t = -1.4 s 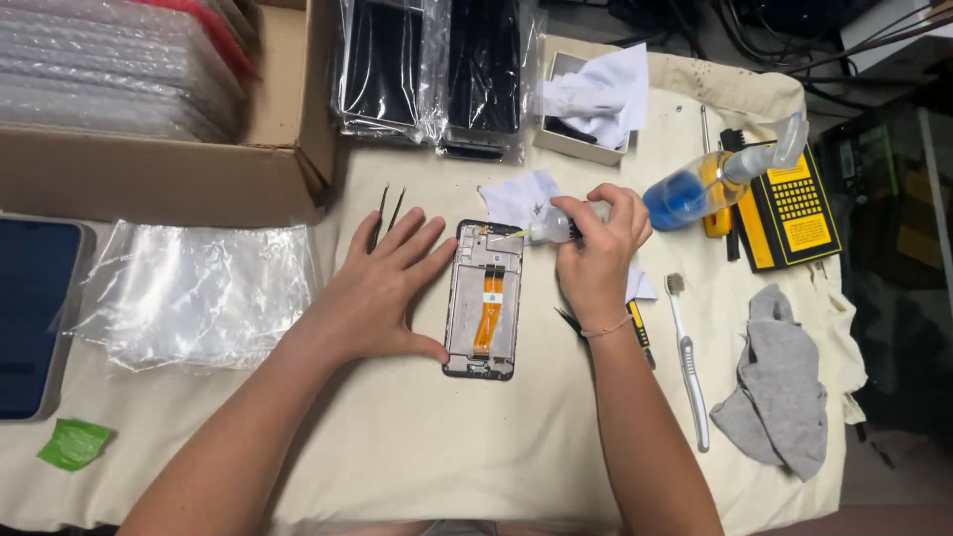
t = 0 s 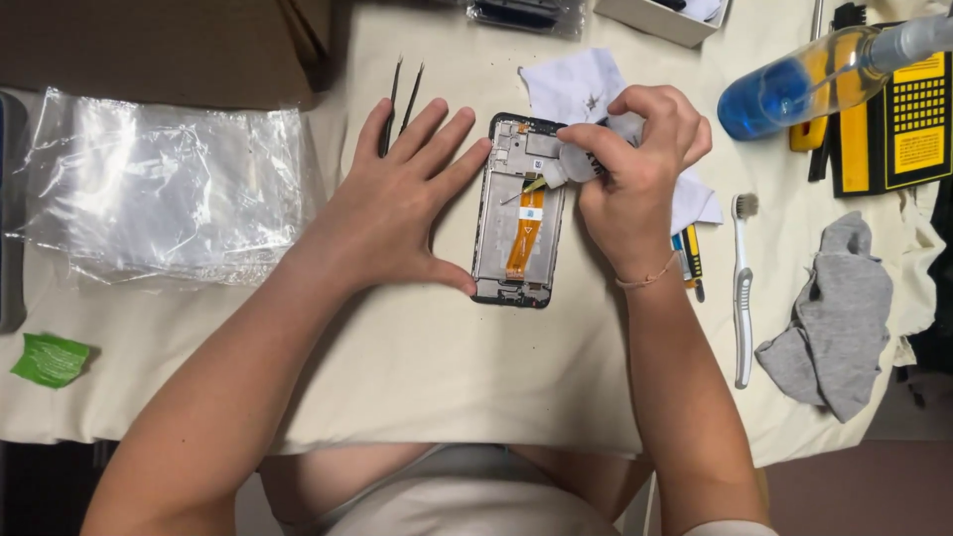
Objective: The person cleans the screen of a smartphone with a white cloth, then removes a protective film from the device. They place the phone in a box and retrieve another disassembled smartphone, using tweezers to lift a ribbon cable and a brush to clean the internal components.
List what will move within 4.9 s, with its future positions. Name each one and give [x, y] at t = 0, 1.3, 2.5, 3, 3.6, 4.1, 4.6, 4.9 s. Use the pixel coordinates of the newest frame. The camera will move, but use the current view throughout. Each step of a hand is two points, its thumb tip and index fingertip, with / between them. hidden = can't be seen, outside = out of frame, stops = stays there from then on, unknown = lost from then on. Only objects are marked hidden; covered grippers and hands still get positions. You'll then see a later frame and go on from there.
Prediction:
disassembled smartphone with orange ribbon cable: [520, 210] [520, 210] [520, 210] [525, 222] [511, 243] [510, 224] [514, 225] [505, 221]
small clear dropper bottle with black band: [591, 153] [623, 185] [594, 207] [836, 193] [823, 192] stops
blue double-ended brush: hidden hidden hidden [673, 224] [678, 229] [761, 227] [739, 212] [696, 239]
small white cloth: [694, 201] [694, 201] [694, 201] [694, 201] [694, 201] [740, 193] [706, 166] [706, 166]
left hand: [476, 296]/[485, 141] [475, 298]/[485, 142] [477, 302]/[492, 137] [459, 231]/[559, 125] [460, 279]/[438, 180] [462, 272]/[447, 170] [472, 273]/[455, 168] [436, 267]/[451, 167]
right hand: [596, 147]/[562, 134] [630, 168]/[594, 172] [600, 199]/[577, 179] [776, 203]/[858, 178] [685, 260]/[692, 254] [781, 241]/[792, 266] [686, 255]/[693, 247] [639, 228]/[614, 220]

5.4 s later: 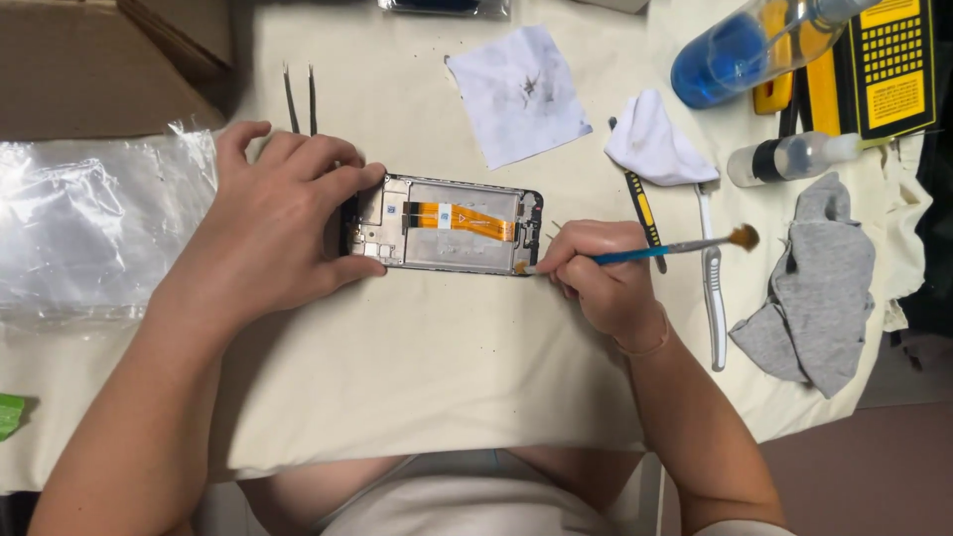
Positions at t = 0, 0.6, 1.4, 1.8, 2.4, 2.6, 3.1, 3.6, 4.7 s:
disassembled smartphone with orange ribbon cable: [442, 225] [444, 222] [445, 224] [444, 223] [444, 223] [444, 222] [478, 215] stops
blue double-ended brush: [636, 253] [654, 228] [640, 240] [631, 249] [641, 246] [649, 234] [629, 263] [625, 248] [576, 282]
left hand: [378, 276]/[375, 176] [378, 273]/[380, 173] [378, 275]/[384, 174] [380, 275]/[381, 174] [381, 274]/[375, 171] [384, 277]/[378, 173] [478, 314]/[381, 255] [475, 311]/[385, 262] [476, 307]/[387, 261]
right hand: [574, 261]/[544, 267] [585, 231]/[563, 232] [582, 215]/[550, 216] [577, 217]/[543, 210] [575, 254]/[550, 260] [582, 236]/[553, 236] [563, 238]/[551, 237] [567, 218]/[554, 220] [514, 254]/[509, 257]

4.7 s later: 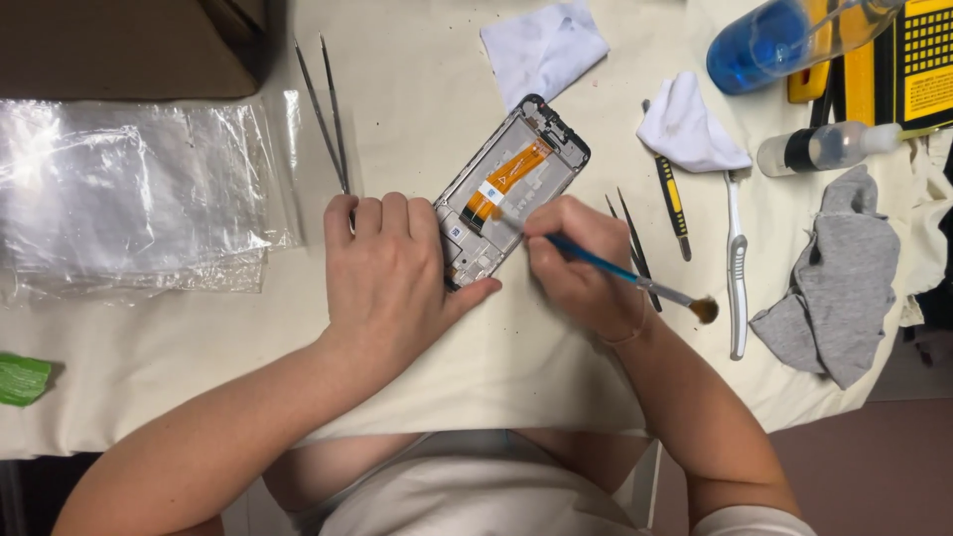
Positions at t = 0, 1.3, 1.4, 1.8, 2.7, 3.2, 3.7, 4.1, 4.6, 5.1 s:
disassembled smartphone with orange ribbon cable: [506, 192] [508, 191] [510, 191] [511, 188] [524, 201] [527, 202] stops
blue double-ended brush: [602, 264] [598, 182] [617, 176] [633, 177] [582, 200] [609, 217] [595, 229] [584, 225] [573, 242] [607, 211]
left hand: [498, 286]/[412, 237] [436, 254]/[422, 154] [436, 251]/[422, 157] [437, 251]/[426, 155] [462, 256]/[455, 156] stops
right hand: [542, 233]/[536, 236] [539, 165]/[531, 170] [561, 164]/[552, 170] [561, 164]/[552, 169] [519, 187]/[506, 194] [541, 218]/[529, 227] [530, 230]/[514, 241] [514, 219]/[501, 230] [500, 229]/[472, 235] [536, 224]/[512, 242]

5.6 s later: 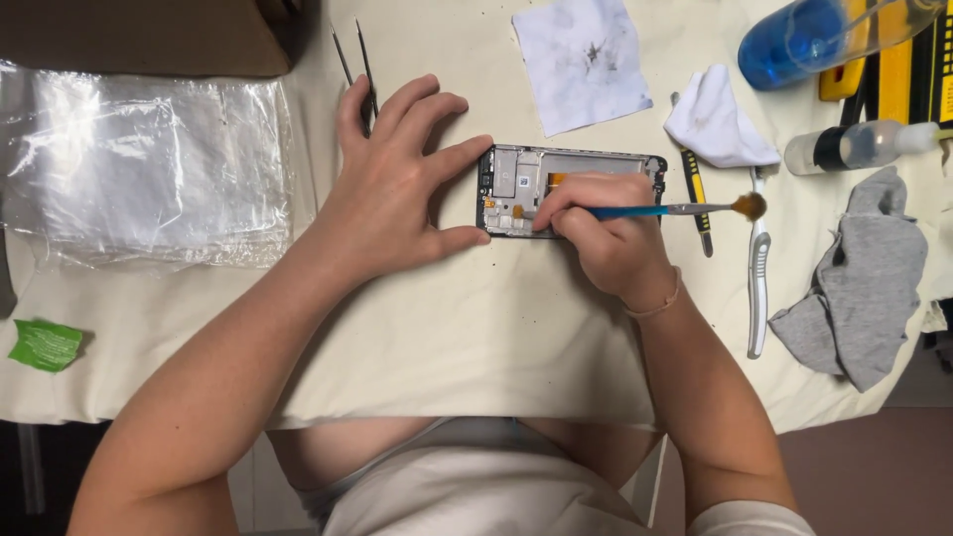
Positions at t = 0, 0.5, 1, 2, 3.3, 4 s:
disassembled smartphone with orange ribbon cable: [563, 191] [561, 192] [577, 181] stops
blue double-ended brush: [636, 210] [668, 281] [703, 299] [748, 261] [872, 146] [814, 154]
left hand: [494, 238]/[485, 139] [494, 246]/[470, 178] [486, 238]/[506, 195] [491, 233]/[498, 219] stops
right hand: [569, 213]/[540, 226] [606, 209]/[609, 207] [611, 250]/[589, 244] [632, 217]/[604, 219] [772, 123]/[727, 135] [726, 128]/[691, 139]

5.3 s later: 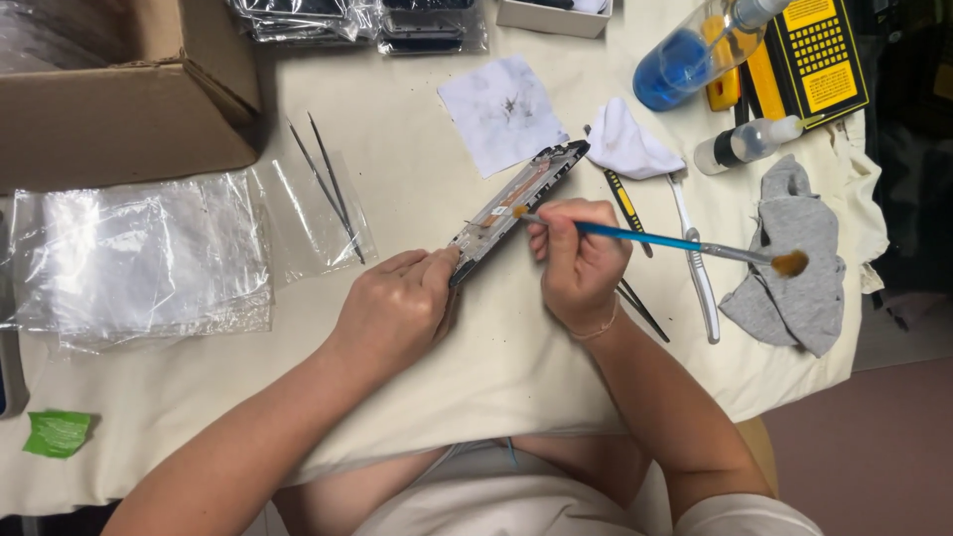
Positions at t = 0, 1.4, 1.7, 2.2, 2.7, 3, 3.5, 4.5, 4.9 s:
disassembled smartphone with orange ribbon cable: [515, 208] [513, 205] [512, 213] [510, 209] [509, 206] [510, 210] [508, 208] [483, 194] [476, 191]
blue double-ended brush: [649, 238] [576, 280] [703, 178] [641, 226] [605, 267] [708, 157] [673, 203] [666, 232] [628, 272]
left hand: [448, 272]/[450, 258] [443, 279]/[450, 254] [440, 279]/[449, 255] [440, 278]/[447, 256] [444, 273]/[448, 254] [444, 276]/[448, 256] [445, 274]/[449, 256] [441, 259]/[430, 213] [430, 244]/[418, 198]
right hand: [559, 209]/[546, 219] [495, 255]/[487, 263] [614, 157]/[594, 165] [556, 201]/[543, 209] [525, 228]/[516, 239] [627, 138]/[609, 150] [594, 170]/[573, 179] [590, 217]/[566, 219] [541, 234]/[541, 220]

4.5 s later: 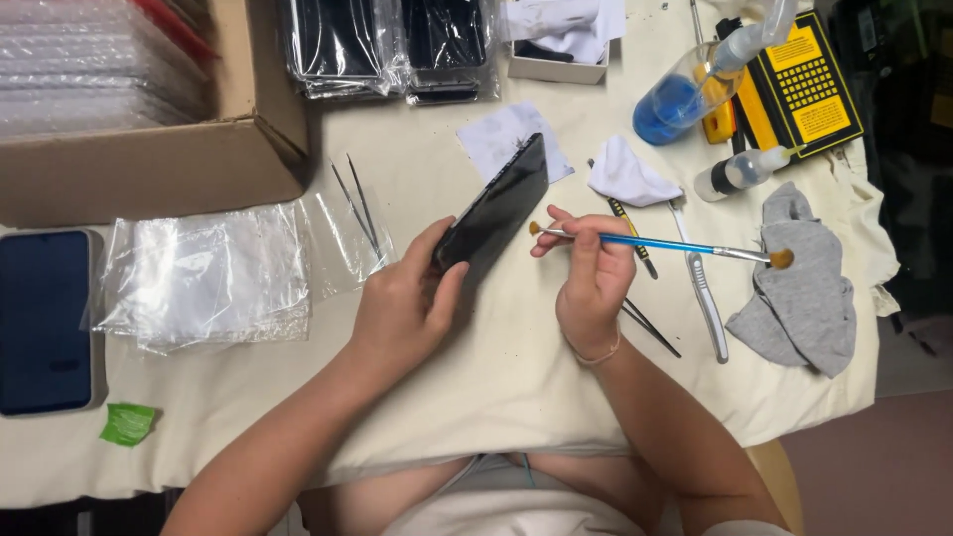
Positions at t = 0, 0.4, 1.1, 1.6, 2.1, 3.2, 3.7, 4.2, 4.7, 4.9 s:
disassembled smartphone with orange ribbon cable: [496, 213] [490, 211] [507, 238] [514, 230] [520, 230] [516, 228] stops
blue double-ended brush: [658, 244] [625, 280] [571, 294] [582, 313] [566, 347] [578, 320] [592, 303] [618, 278] [623, 265] [663, 220]
left hand: [459, 270]/[450, 230] [450, 257]/[440, 217] [462, 283]/[446, 265] [472, 286]/[467, 244] [465, 300]/[468, 263] [462, 293]/[465, 262] stops
right hand: [589, 231]/[569, 234] [547, 247]/[547, 235] [490, 253]/[507, 243] [512, 266]/[508, 256] [478, 302]/[473, 301] [491, 279]/[487, 277] [508, 261]/[503, 260] [531, 236]/[528, 234] [540, 223]/[537, 224] [583, 182]/[579, 183]

